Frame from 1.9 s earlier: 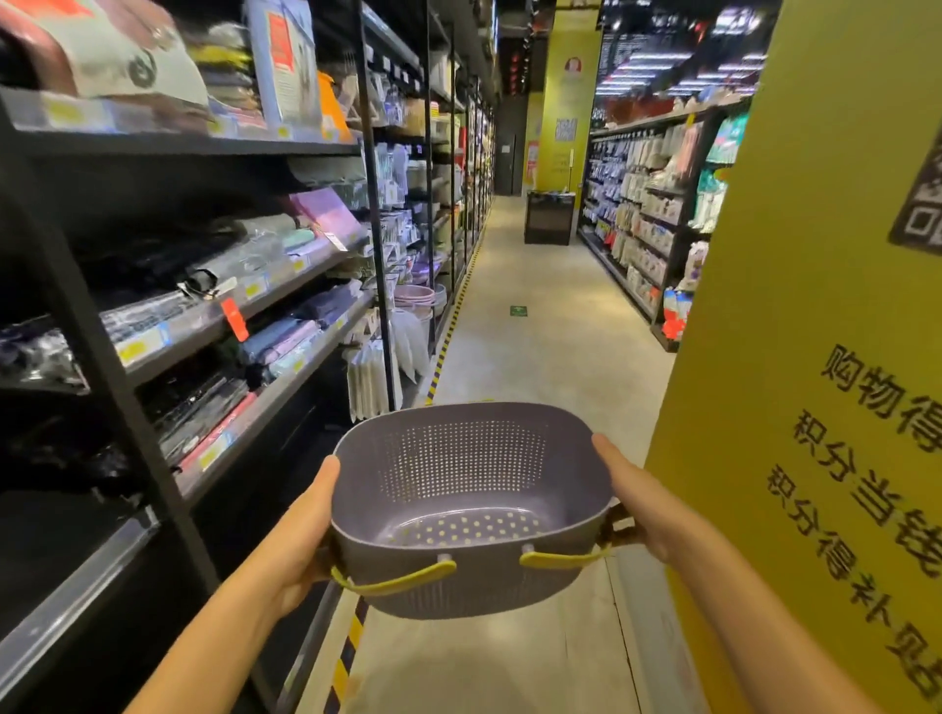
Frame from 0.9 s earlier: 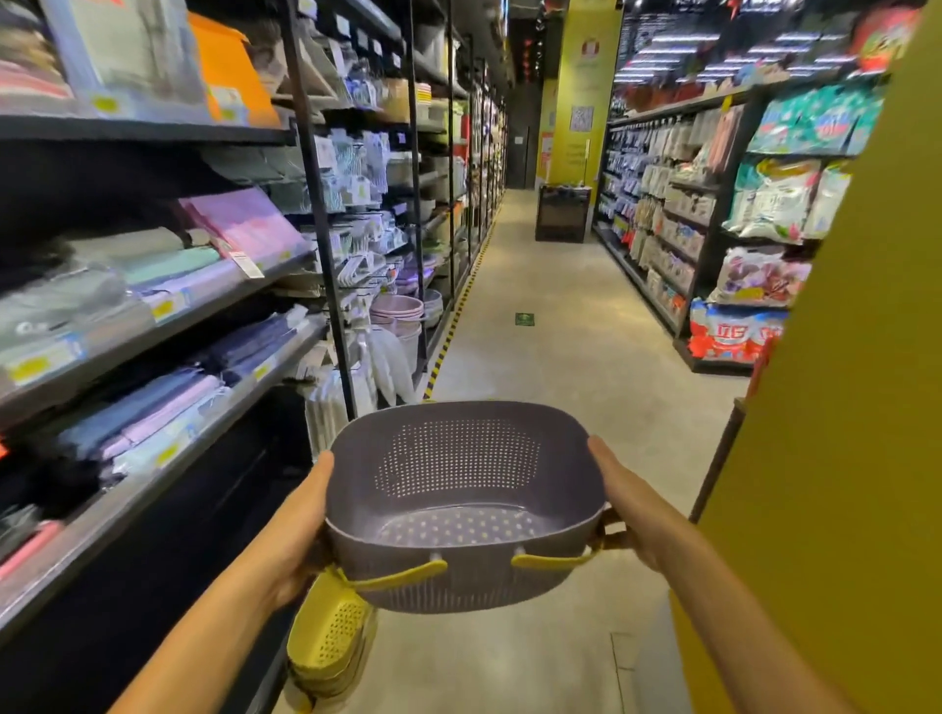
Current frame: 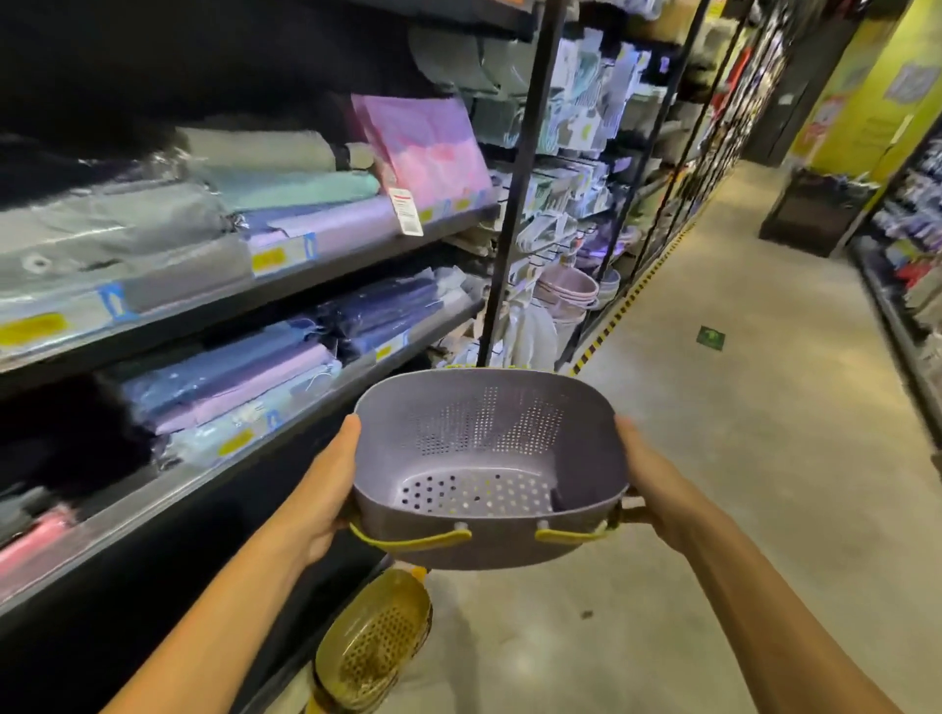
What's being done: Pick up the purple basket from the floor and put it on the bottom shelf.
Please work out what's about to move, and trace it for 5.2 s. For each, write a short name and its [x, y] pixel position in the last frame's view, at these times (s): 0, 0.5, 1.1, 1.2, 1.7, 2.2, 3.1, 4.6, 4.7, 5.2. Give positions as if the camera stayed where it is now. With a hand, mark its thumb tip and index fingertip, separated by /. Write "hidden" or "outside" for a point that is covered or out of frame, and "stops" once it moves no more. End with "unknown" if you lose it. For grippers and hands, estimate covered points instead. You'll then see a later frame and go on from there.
purple perforated basket with yellow handles: [490, 465] [424, 472] [379, 574] [378, 586] [376, 621] [355, 598] hidden hidden hidden hidden
left hand: [357, 415]/[398, 422] [325, 495]/[345, 496] [310, 639]/[329, 634] [314, 643]/[328, 644] [315, 675]/[325, 665] [277, 656]/[256, 671] unknown
right hand: [619, 411]/[576, 450] [482, 419]/[464, 440] [419, 515]/[412, 529] [417, 529]/[411, 541] [414, 565]/[411, 583] [349, 558]/[337, 546] unknown

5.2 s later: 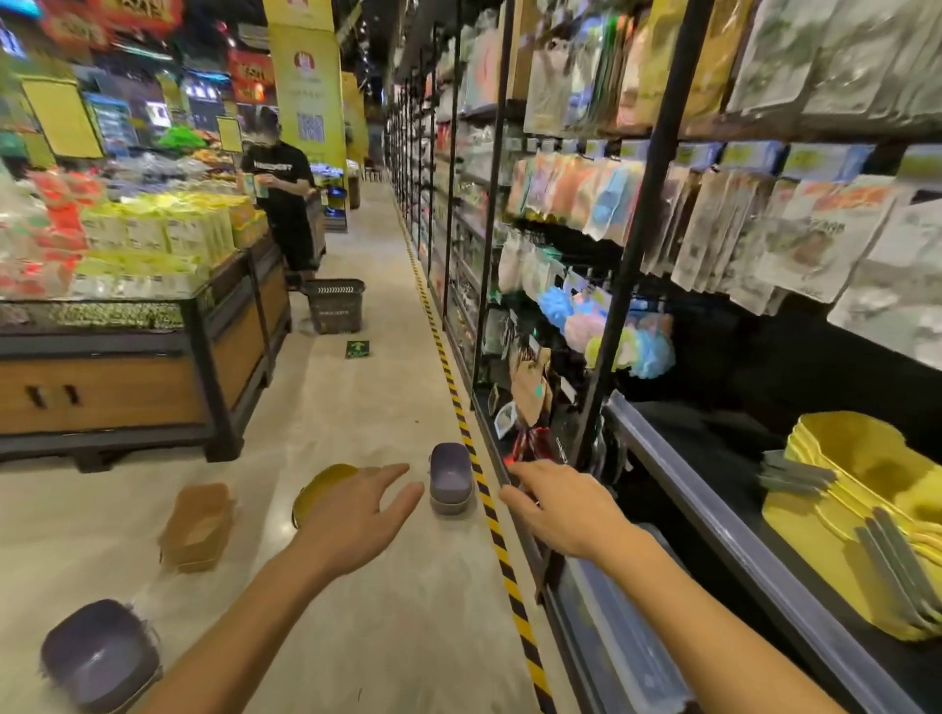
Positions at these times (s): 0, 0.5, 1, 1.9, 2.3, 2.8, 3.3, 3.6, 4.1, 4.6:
purple perforated basket with yellow handles: [450, 476] [450, 476] [450, 476] [450, 476] [450, 476] [450, 476] [450, 476] [452, 472] [477, 427] [518, 357]
left hand: [419, 480]/[407, 459] [391, 395]/[384, 389] [409, 330]/[404, 330] [422, 301]/[425, 309] [448, 301]/[455, 306] [459, 364]/[462, 369] [449, 434]/[450, 440] [451, 441]/[454, 454] [470, 394]/[474, 406] [526, 326]/[526, 342]
right hand: [499, 482]/[510, 465] [455, 397]/[464, 388] [454, 339]/[461, 338] [458, 323]/[469, 332] [478, 324]/[493, 328] [474, 402]/[479, 413] [460, 479]/[464, 499] [462, 482]/[467, 490] [500, 437]/[498, 437] [526, 350]/[527, 359]

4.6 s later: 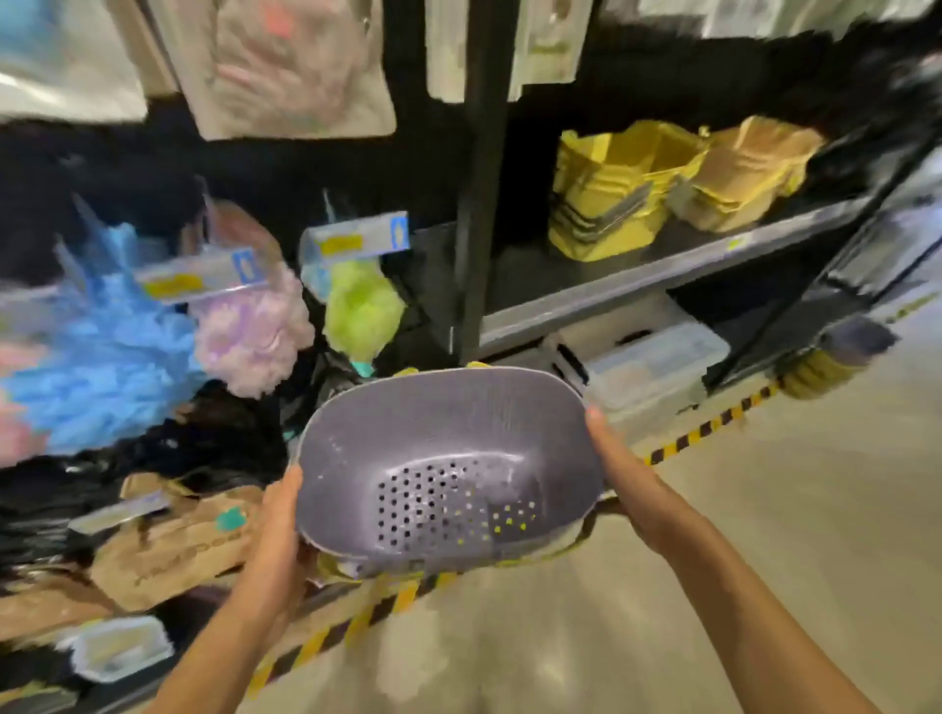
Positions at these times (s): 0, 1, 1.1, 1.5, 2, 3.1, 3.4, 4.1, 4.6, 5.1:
purple perforated basket with yellow handles: [450, 471] outside outside outside outside outside outside outside outside outside
left hand: [311, 460]/[336, 472] [862, 271]/[850, 334] [912, 282]/[906, 337] outside outside outside outside outside outside outside
right hand: [584, 405]/[536, 427] outside outside outside outside outside outside outside outside outside

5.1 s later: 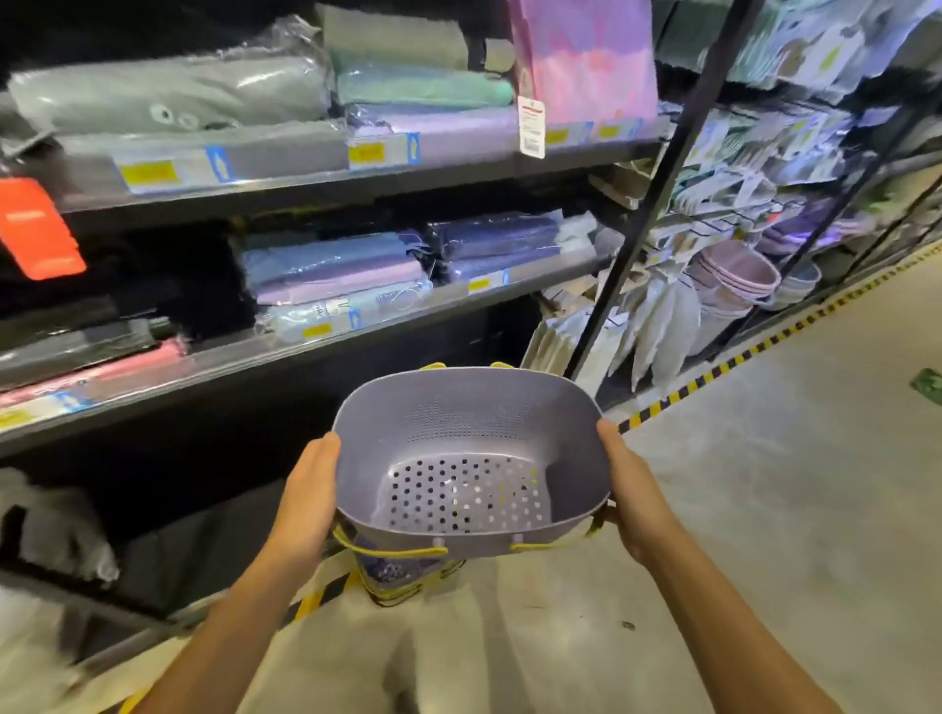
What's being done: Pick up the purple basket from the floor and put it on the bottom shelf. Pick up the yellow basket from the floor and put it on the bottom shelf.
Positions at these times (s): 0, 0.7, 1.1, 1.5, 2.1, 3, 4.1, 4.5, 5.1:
purple perforated basket with yellow handles: [473, 461] [436, 454] [421, 493] [417, 522] [411, 509] hidden hidden hidden hidden
left hand: [340, 432]/[362, 441] [351, 487]/[363, 497] [352, 524]/[363, 529] [350, 548]/[359, 547] [343, 532]/[334, 529] unknown
right hand: [602, 420]/[568, 430] [501, 409]/[484, 425] [467, 454]/[459, 463] [468, 490]/[459, 503] [444, 460]/[441, 456] outside unknown

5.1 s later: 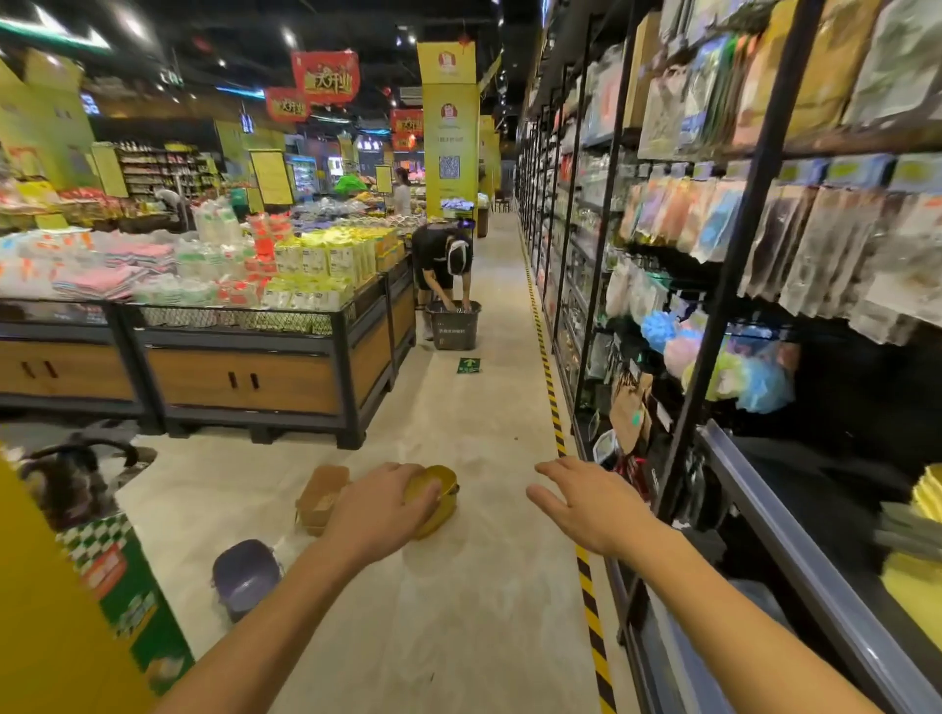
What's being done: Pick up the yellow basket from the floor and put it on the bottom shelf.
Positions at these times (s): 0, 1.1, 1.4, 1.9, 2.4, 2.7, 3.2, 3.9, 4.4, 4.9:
yellow perforated basket with gray handles: [433, 499] [433, 499] [433, 499] [433, 499] [433, 499] [433, 499] [428, 499] [365, 346] [334, 287] [328, 303]
left hand: [438, 474]/[422, 465] [451, 351]/[436, 355] [424, 336]/[412, 346] [394, 345]/[389, 362] [393, 410]/[386, 419] [391, 467]/[383, 479] [393, 496]/[396, 496] [332, 339]/[336, 352] [303, 272]/[298, 298] [317, 295]/[313, 320]
right hand: [527, 481]/[535, 458] [501, 349]/[501, 344] [467, 335]/[468, 333] [436, 339]/[437, 342] [434, 399]/[436, 405] [441, 445]/[446, 452] [441, 461]/[437, 472] [387, 310]/[381, 324] [353, 251]/[338, 272] [323, 257]/[319, 278]

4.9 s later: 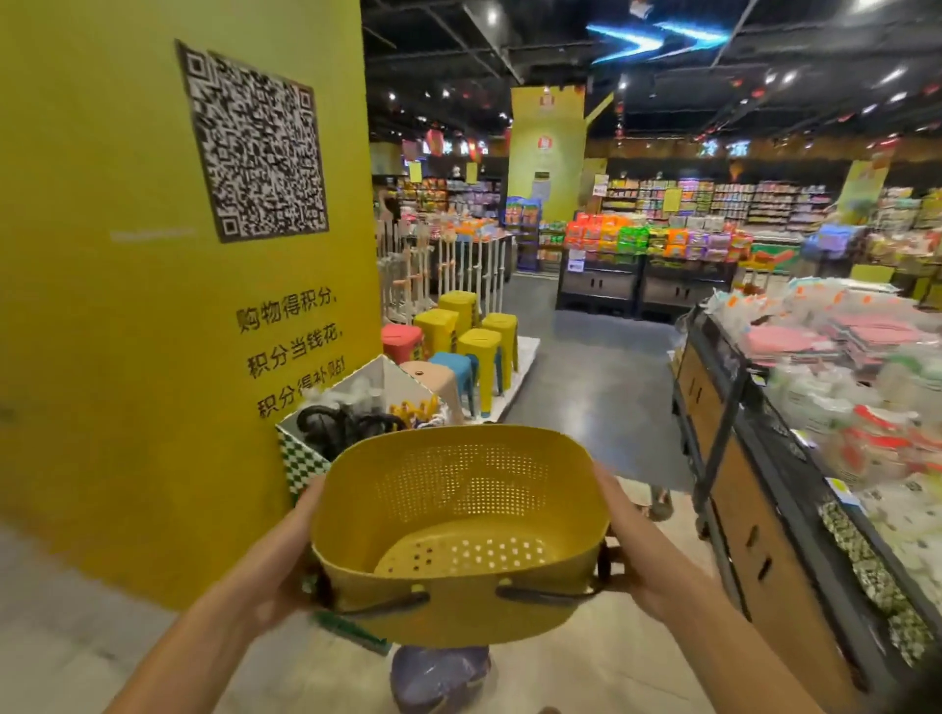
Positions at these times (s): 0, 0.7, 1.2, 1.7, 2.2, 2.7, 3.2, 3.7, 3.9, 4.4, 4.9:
yellow perforated basket with gray handles: [461, 530] outside outside outside outside outside outside outside outside outside outside
left hand: [329, 474]/[348, 507] outside outside outside outside outside outside outside outside outside outside
right hand: [594, 456]/[571, 488] [76, 466]/[108, 497] outside outside outside outside outside outside outside outside outside

